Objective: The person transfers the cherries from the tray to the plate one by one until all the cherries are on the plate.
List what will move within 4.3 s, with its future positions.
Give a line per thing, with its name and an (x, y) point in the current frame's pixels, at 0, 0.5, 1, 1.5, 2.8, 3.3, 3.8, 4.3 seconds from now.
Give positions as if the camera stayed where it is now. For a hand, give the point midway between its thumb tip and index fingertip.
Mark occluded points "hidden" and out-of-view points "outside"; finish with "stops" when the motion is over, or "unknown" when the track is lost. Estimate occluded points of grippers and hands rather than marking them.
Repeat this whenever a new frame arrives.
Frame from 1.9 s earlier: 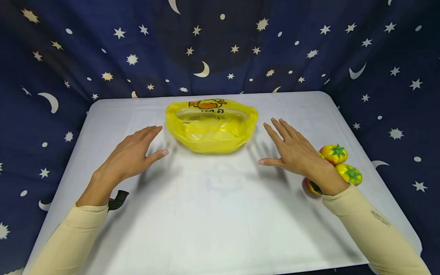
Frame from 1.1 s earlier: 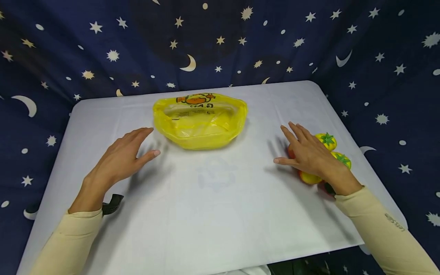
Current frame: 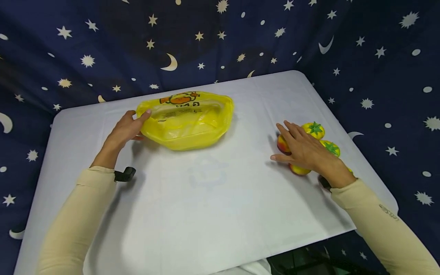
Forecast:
yellow plastic bag: (186, 121) (186, 121) (187, 122) (187, 127) (187, 136) (187, 138) stops
yellow-red tomato: (285, 144) (285, 144) (285, 144) (285, 143) (284, 143) (272, 133) (222, 130) (182, 136)
left hand: (146, 111) (153, 114) (153, 117) (151, 122) (150, 129) stops

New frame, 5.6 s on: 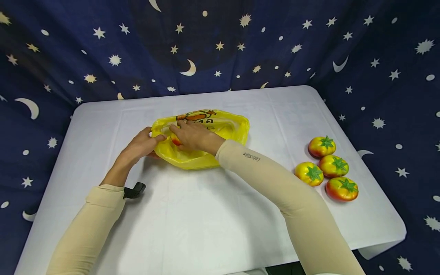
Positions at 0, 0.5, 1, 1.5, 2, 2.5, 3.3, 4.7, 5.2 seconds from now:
yellow-red tomato: (322, 147) (322, 147) (322, 147) (322, 147) (322, 147) (320, 146) (319, 140) (259, 109) (206, 113)
right hand: (180, 140) (181, 142) (182, 141) (259, 121) (308, 127) (318, 137) (318, 141) (256, 108) (206, 116)

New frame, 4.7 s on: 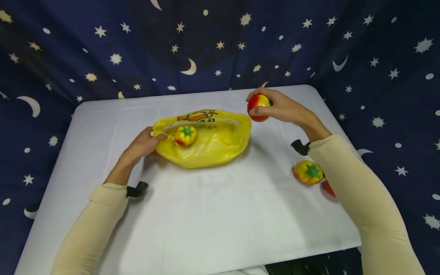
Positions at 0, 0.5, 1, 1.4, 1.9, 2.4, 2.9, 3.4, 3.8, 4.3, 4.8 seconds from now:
yellow-red tomato: (259, 108) (208, 111) (200, 125) (200, 131) (203, 131) (203, 132) (204, 133) (204, 134) (204, 132) stops
right hand: (257, 106) (207, 115) (198, 128) (197, 132) (203, 131) (203, 133) (203, 134) (202, 133) (205, 134) (232, 124) (285, 111)

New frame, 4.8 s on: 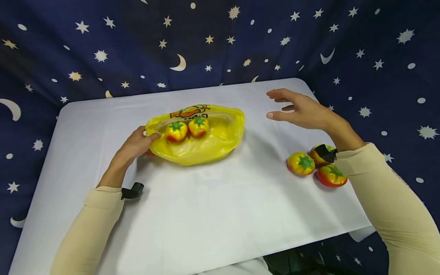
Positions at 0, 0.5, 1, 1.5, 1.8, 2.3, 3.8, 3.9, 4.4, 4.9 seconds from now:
yellow-red tomato: (331, 176) (331, 176) (331, 176) (331, 176) (331, 176) (336, 176) (345, 169) (346, 167) (338, 155) (314, 140)
right hand: (276, 104) (330, 114) (350, 137) (353, 157) (351, 164) (348, 168) (350, 163) (350, 161) (340, 149) (315, 134)

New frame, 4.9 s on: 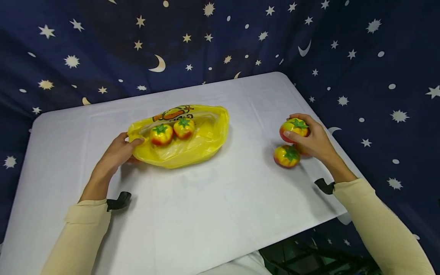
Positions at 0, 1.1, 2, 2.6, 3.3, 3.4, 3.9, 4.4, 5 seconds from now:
yellow-red tomato: (294, 131) (214, 115) (201, 121) (200, 124) stops
right hand: (296, 125) (214, 110) (200, 117) (203, 122) (202, 124) (201, 123) (202, 120) (217, 115) (254, 108)

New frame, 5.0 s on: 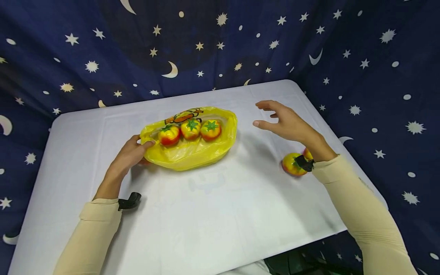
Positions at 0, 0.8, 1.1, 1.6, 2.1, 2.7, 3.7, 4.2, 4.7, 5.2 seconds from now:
yellow-red tomato: (309, 154) (309, 154) (309, 154) (309, 154) (316, 154) (317, 154) (319, 148) (310, 137) (287, 130) (247, 126)
right hand: (263, 114) (334, 131) (338, 137) (333, 144) (324, 147) (319, 148) (321, 144) (313, 134) (290, 127) (249, 122)

